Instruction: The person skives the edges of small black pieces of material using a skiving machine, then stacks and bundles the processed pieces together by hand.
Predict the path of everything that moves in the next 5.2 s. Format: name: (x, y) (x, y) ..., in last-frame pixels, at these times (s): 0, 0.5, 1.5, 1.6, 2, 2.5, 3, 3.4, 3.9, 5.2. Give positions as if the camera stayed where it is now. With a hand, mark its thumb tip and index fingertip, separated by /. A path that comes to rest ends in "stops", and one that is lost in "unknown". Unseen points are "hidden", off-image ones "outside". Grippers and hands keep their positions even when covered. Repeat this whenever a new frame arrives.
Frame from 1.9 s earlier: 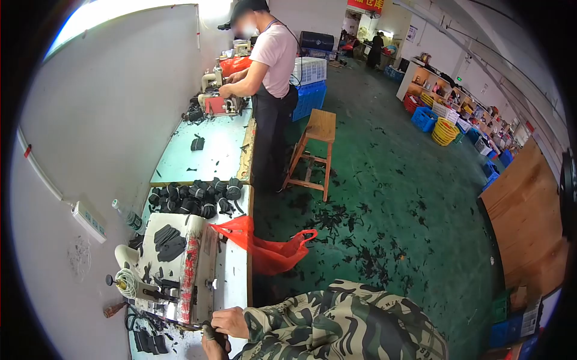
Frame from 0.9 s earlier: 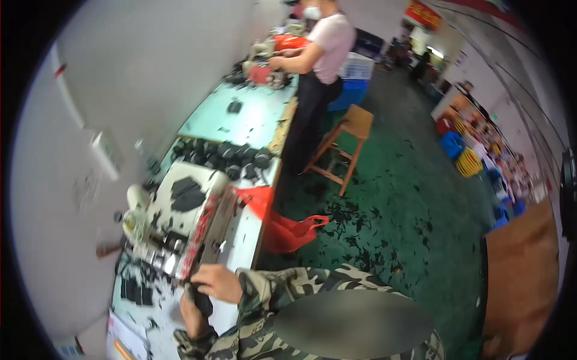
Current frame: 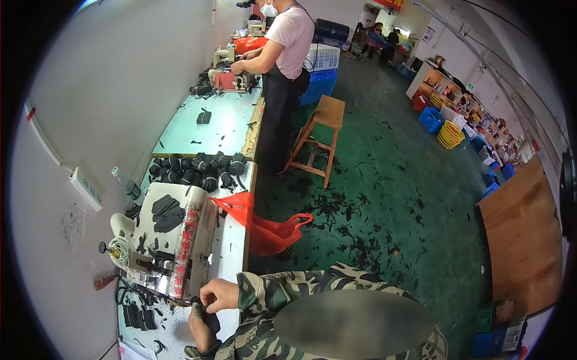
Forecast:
small stack of black pieces: (208, 317) (197, 314) (169, 268) (171, 266) (177, 266) (178, 273) (167, 292) (166, 289) stops
left hand: (192, 304)/(206, 305) (186, 298)/(197, 293) (178, 276)/(166, 267) (179, 274)/(165, 266) (182, 273)/(173, 267) (169, 279)/(175, 274) (156, 289)/(166, 292) (153, 288)/(161, 289) stops
right hand: (210, 312)/(208, 305) (211, 322)/(206, 314) (171, 266)/(165, 253) (173, 266)/(169, 257) (182, 269)/(175, 261) (179, 267)/(183, 265) (167, 271)/(172, 270) (164, 258)/(160, 253) (161, 255)/(158, 253) (166, 250)/(162, 250)

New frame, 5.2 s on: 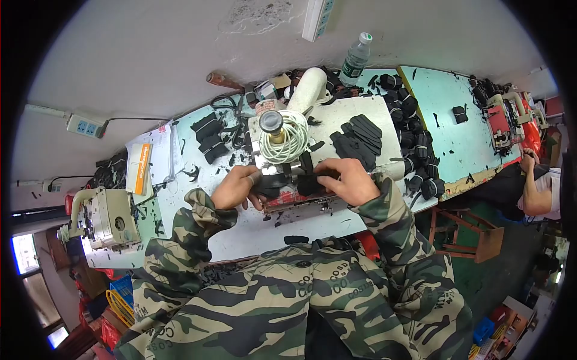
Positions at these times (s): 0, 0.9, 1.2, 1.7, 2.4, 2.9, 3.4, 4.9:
small stack of black pieces: (269, 186) (274, 184) (293, 185) (284, 201) (284, 204) (281, 211) hidden (268, 191)
left hand: (259, 175)/(263, 184) (261, 177)/(266, 182) (275, 177)/(279, 182) (304, 218)/(289, 193) (281, 215)/(276, 200) (272, 203)/(287, 198) (263, 218)/(264, 220) (260, 181)/(266, 189)
right hand: (322, 180)/(319, 171) (320, 182)/(316, 174) (313, 180)/(309, 172) (293, 214)/(292, 199) (289, 214)/(303, 186) (295, 202)/(295, 195) (309, 192)/(308, 186) (295, 182)/(297, 179)

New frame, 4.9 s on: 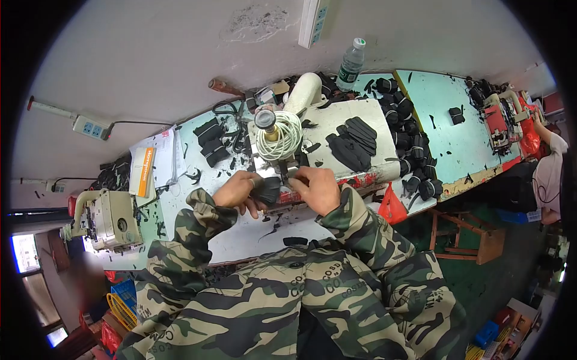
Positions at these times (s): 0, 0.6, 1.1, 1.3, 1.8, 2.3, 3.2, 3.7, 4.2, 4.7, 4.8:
small stack of black pieces: (267, 190) (267, 187) (266, 184) (281, 190) (271, 186) (267, 184) (288, 186) (287, 197) (283, 199) (286, 204) (281, 202)
left hand: (259, 181)/(265, 189) (257, 179)/(264, 186) (257, 173)/(263, 180) (270, 176)/(277, 185) (263, 173)/(271, 180) (257, 174)/(265, 181) (276, 177)/(282, 184) (280, 193)/(283, 194) (274, 194)/(277, 195) (274, 200)/(278, 201) (272, 199)/(276, 200)
right hand: (291, 181)/(294, 178) (309, 182)/(309, 176) (307, 181)/(308, 175) (301, 182)/(301, 176) (305, 179)/(305, 171) (310, 180)/(309, 170) (302, 185)/(301, 173) (349, 174)/(352, 160) (306, 212)/(315, 216) (336, 185)/(338, 183) (335, 179)/(336, 173)

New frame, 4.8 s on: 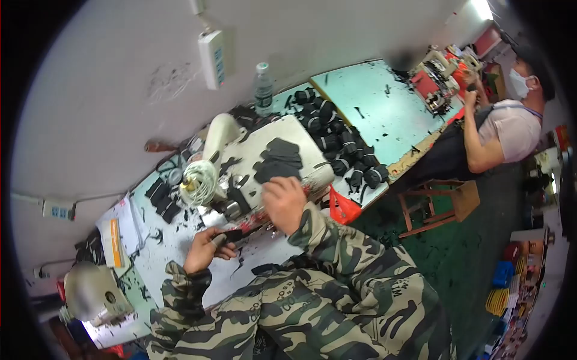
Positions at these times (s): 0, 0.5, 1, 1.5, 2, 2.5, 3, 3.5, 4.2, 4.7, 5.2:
small stack of black pieces: (232, 236) (227, 236) (227, 223) hidden hidden hidden (266, 210) hidden hidden hidden hidden
batch of skived black pieces: (279, 161) (279, 161) (279, 161) (279, 161) (274, 155) (290, 157) (304, 201) (290, 249) (275, 302) (219, 306) (205, 298)
left hand: (223, 236)/(227, 235) (219, 236)/(225, 239) (218, 221)/(225, 226) (243, 234)/(246, 238) (254, 238)/(257, 240) (265, 233)/(258, 224) (269, 203)/(273, 204) (286, 272)/(291, 261) (276, 308)/(279, 293) (222, 307)/(217, 303) (198, 290)/(196, 286)
right hand: (268, 200)/(267, 195) (229, 230)/(231, 225) (236, 213)/(238, 207) (294, 165)/(294, 153) (279, 173)/(286, 148) (287, 166)/(284, 162) (298, 211)/(289, 200) (255, 288)/(250, 280) (262, 312)/(277, 284) (225, 323)/(215, 301) (204, 311)/(203, 305)

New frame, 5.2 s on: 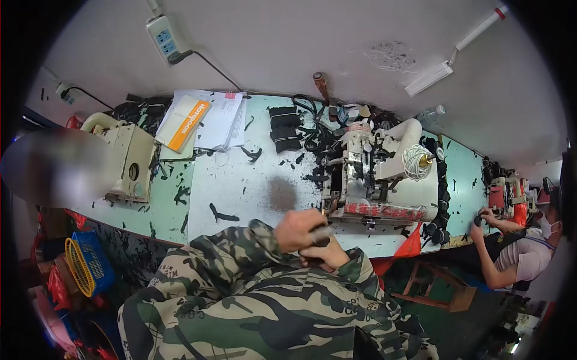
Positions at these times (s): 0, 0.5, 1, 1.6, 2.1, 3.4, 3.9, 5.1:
batch of skived black pieces: (320, 239) (343, 217) (362, 241) (400, 284) (380, 278) hidden hidden hidden
bundle of unskived black pieces: (286, 139) (286, 139) (286, 139) (286, 139) (286, 139) (286, 139) (291, 141) (271, 198)
white rubber band: (222, 158) (286, 187) (402, 238) (402, 293) (394, 287) hidden hidden hidden
left hand: (325, 229)/(322, 224) (255, 185)/(256, 183) (367, 215)/(369, 226) (365, 277)/(359, 276) (368, 267)/(375, 254) (288, 219)/(287, 221) (286, 141)/(284, 138) (246, 205)/(241, 201)
right hand: (303, 252)/(302, 245) (330, 228)/(327, 219) (358, 246)/(365, 236) (391, 296)/(388, 292) (378, 282)/(378, 277) (390, 249)/(385, 244) (360, 249)/(357, 245) (272, 211)/(275, 179)

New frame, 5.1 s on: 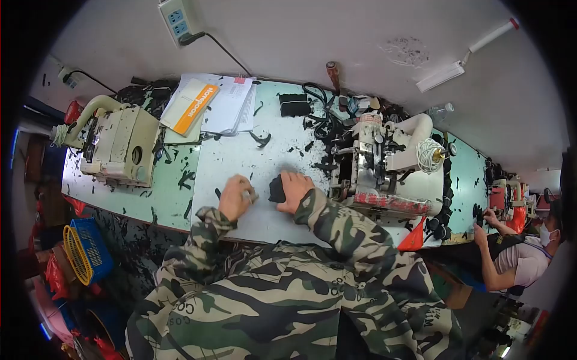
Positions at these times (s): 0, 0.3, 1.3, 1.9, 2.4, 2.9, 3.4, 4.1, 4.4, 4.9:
bundle of unskived black pieces: (279, 188) (281, 166) (282, 164) stops
small stack of black pieces: hidden hidden (282, 185) (291, 185) (301, 182) (261, 182) (256, 183) (249, 170) (282, 203) (334, 220)
left hand: (256, 195)/(251, 191) (251, 170)/(247, 155) (274, 191)/(273, 178) (294, 193)/(298, 190) (303, 186)/(309, 187) (263, 173)/(271, 184) (266, 189)/(264, 189) (261, 173)/(255, 178) (293, 193)/(288, 204) (343, 207)/(340, 214)
right hand: (281, 201)/(284, 170) (284, 185)/(292, 153) (290, 194)/(295, 181) (300, 193)/(299, 177) (313, 189)/(317, 183) (317, 198)/(322, 191) (288, 182)/(290, 167) (288, 185)/(285, 176) (294, 207)/(288, 196) (345, 220)/(351, 220)

